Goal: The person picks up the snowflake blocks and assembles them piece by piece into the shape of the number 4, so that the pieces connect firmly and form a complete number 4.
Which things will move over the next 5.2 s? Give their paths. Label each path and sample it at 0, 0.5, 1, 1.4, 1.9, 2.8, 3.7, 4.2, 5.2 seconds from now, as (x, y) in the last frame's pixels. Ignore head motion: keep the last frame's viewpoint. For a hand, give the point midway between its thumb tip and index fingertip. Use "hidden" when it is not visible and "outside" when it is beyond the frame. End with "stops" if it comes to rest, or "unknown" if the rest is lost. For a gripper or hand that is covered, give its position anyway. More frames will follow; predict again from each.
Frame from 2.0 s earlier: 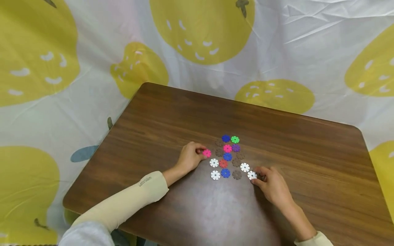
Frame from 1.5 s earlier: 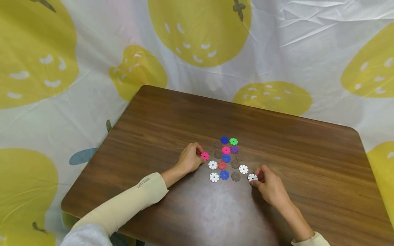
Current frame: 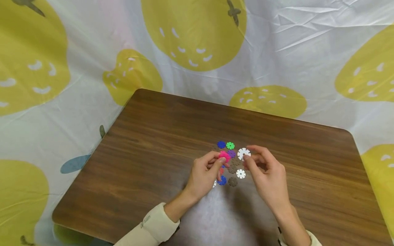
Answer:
white snowflake block: (244, 154) (238, 155) (237, 157) (234, 159) (228, 154) (230, 157) (226, 153) (228, 154) (236, 155)
brown snowflake block: (236, 162) (236, 162) (236, 162) (236, 162) (236, 162) (236, 162) (236, 162) (246, 155) (255, 152)
right hand: (245, 151) (239, 151) (237, 153) (235, 155) (246, 151) (244, 156) (237, 160) (245, 153) (256, 150)

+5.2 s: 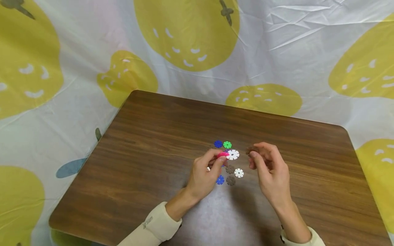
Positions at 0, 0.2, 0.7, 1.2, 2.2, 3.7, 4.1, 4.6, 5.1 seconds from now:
pink snowflake block: (223, 154) (225, 155) (227, 156) (226, 155) (215, 152) (213, 151) (213, 152) (214, 152) (217, 153)
white snowflake block: (233, 154) (235, 155) (237, 156) (236, 156) (225, 152) (223, 150) (223, 152) (224, 151) (226, 152)
brown snowflake block: (251, 151) (249, 152) (248, 154) (245, 153) (235, 148) (233, 147) (233, 148) (234, 149) (236, 150)
purple snowflake block: (228, 153) (228, 153) (228, 153) (228, 153) (228, 153) hidden (240, 148) (248, 146) (249, 147)
left hand: (228, 156) (229, 156) (232, 158) (231, 157) (220, 154) (218, 153) (218, 154) stops
right hand: (252, 149) (250, 150) (248, 152) (245, 152) (243, 147) (234, 149) (240, 146) (248, 142) (248, 142)

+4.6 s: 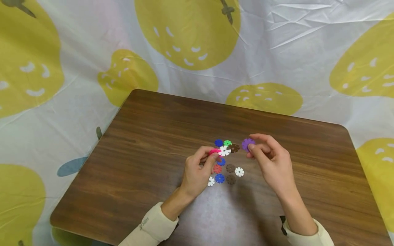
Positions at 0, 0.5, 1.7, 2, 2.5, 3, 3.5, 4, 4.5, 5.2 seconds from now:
pink snowflake block: (215, 151) (217, 152) (217, 151) (218, 153) (219, 153) (208, 157) (204, 156) (204, 157) stops
white snowflake block: (225, 150) (227, 151) (226, 151) (227, 152) (229, 150) (215, 155) (212, 152) (212, 152) stops
brown snowflake block: (235, 148) (237, 149) (237, 149) (237, 149) (238, 147) (225, 152) (220, 148) (222, 149) (223, 151) (224, 151)
purple snowflake block: (248, 145) (249, 146) (244, 149) (244, 148) (245, 146) (234, 149) (229, 146) (230, 148) (232, 150) (233, 150)
left hand: (220, 152) (221, 154) (222, 153) (223, 154) (228, 150) (226, 152) (222, 149) (223, 150) stops
right hand: (249, 141) (249, 141) (244, 144) (245, 142) (246, 141) (234, 145) (243, 143) (239, 143) (233, 145) (231, 144)

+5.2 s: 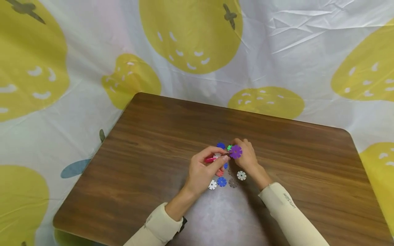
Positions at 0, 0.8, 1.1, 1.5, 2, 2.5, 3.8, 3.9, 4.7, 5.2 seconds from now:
pink snowflake block: (209, 160) (209, 161) (209, 160) (208, 160) (207, 162) (207, 163) (199, 161) (200, 161) (202, 161) (205, 160)
white snowflake block: (217, 156) (216, 157) (216, 157) (216, 157) (214, 158) (214, 159) (208, 157) (208, 157) (210, 158) (212, 158)
brown snowflake block: (227, 154) (226, 154) (226, 154) (225, 154) (224, 154) (225, 155) (218, 152) (218, 152) (220, 153) (223, 152)
purple snowflake block: (236, 152) (234, 152) (234, 152) (234, 152) (233, 153) (233, 155) (226, 151) (226, 151) (228, 151) (231, 151)
green snowflake block: (230, 148) (239, 147) (242, 149) (247, 148) (249, 151) (242, 154) (235, 149) (235, 149) (239, 149) (244, 147)
right hand: (232, 147) (240, 146) (241, 144) (245, 144) (250, 147) (245, 149) (253, 140) (253, 140) (238, 143) (229, 145)

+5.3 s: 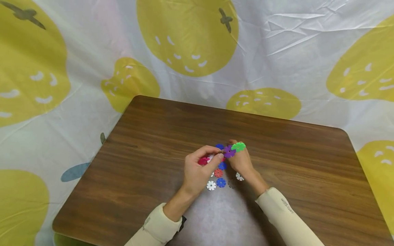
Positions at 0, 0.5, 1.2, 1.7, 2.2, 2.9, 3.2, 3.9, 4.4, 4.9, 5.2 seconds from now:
pink snowflake block: (203, 161) (203, 161) (202, 162) (202, 164) (205, 165) (211, 167) (210, 167) (210, 166) (210, 165) (213, 170) (213, 169)
white snowflake block: (210, 159) (210, 159) (209, 159) (208, 160) (209, 162) (215, 164) stops
green snowflake block: (238, 147) (238, 148) (236, 147) (229, 142) (230, 144) (239, 149) stops
blue snowflake block: (220, 147) (220, 147) (236, 143) (250, 140) (253, 140) (248, 142) stops
left hand: (223, 153) (223, 153) (221, 153) (218, 154) (224, 151) (233, 156) (233, 156) (233, 155) (233, 154) (227, 147) (229, 147)
right hand: (227, 147) (222, 145) (234, 146) (248, 138) (252, 136) (247, 139) stops

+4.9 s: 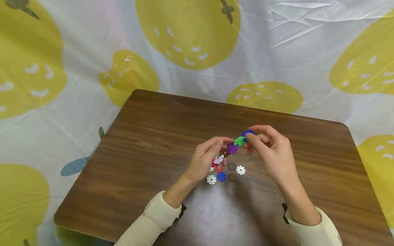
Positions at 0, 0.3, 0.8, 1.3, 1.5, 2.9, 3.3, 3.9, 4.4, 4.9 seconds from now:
purple snowflake block: (233, 148) (232, 148) (231, 146) (228, 145) (228, 145) (223, 141) (221, 143) (219, 147) hidden hidden
green snowflake block: (240, 141) (239, 142) (237, 140) (234, 138) (234, 137) (227, 133) (225, 135) (221, 137) (229, 146) (233, 149)
blue snowflake block: (248, 136) (248, 137) (244, 135) (242, 132) (241, 132) (234, 126) (230, 127) (224, 129) (236, 144) (242, 146)
brown snowflake block: hidden hidden hidden hidden hidden hidden hidden (243, 138) (254, 138) (254, 140)
left hand: (228, 141) (230, 142) (225, 140) (225, 141) (226, 142) (221, 139) (220, 138) (222, 139) (230, 148) (234, 150)
right hand: (246, 132) (248, 132) (256, 135) (250, 155) (249, 156) unknown

